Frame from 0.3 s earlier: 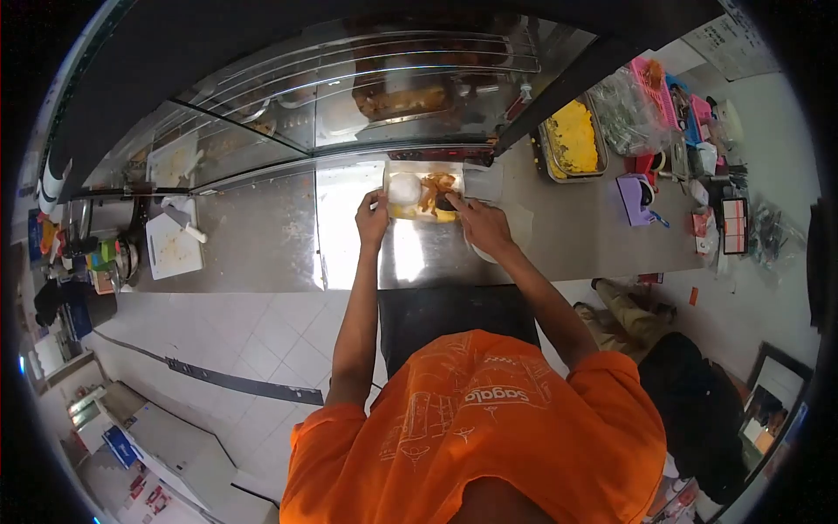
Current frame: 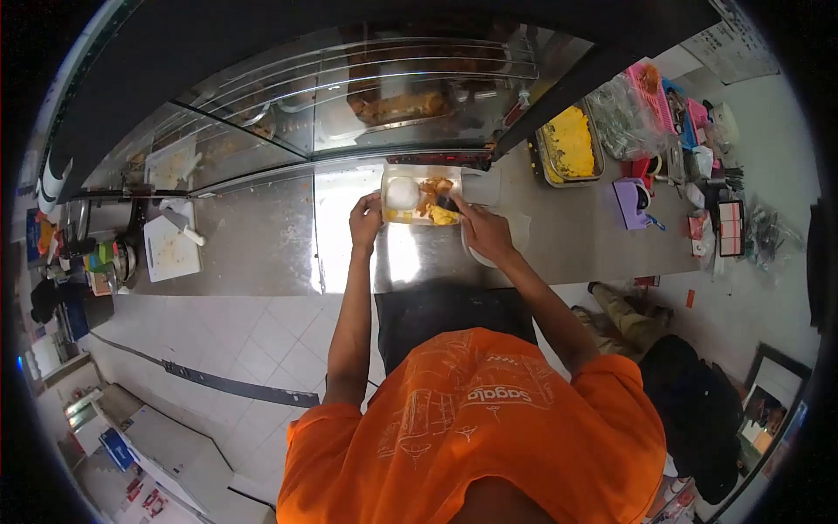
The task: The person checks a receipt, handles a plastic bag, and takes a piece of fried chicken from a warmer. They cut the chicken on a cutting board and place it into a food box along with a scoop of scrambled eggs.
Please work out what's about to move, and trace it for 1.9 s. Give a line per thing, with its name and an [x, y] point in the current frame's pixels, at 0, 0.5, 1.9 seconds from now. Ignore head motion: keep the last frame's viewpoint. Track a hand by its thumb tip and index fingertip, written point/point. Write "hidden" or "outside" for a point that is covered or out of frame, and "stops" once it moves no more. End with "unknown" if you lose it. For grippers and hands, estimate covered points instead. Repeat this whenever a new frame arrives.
black serving spoon: [448, 203] [576, 159] hidden
left hand: [378, 196]/[379, 193] [101, 217]/[100, 203] [693, 179]/[694, 142]
right hand: [466, 219]/[456, 194] [581, 165]/[575, 161] [620, 129]/[622, 118]

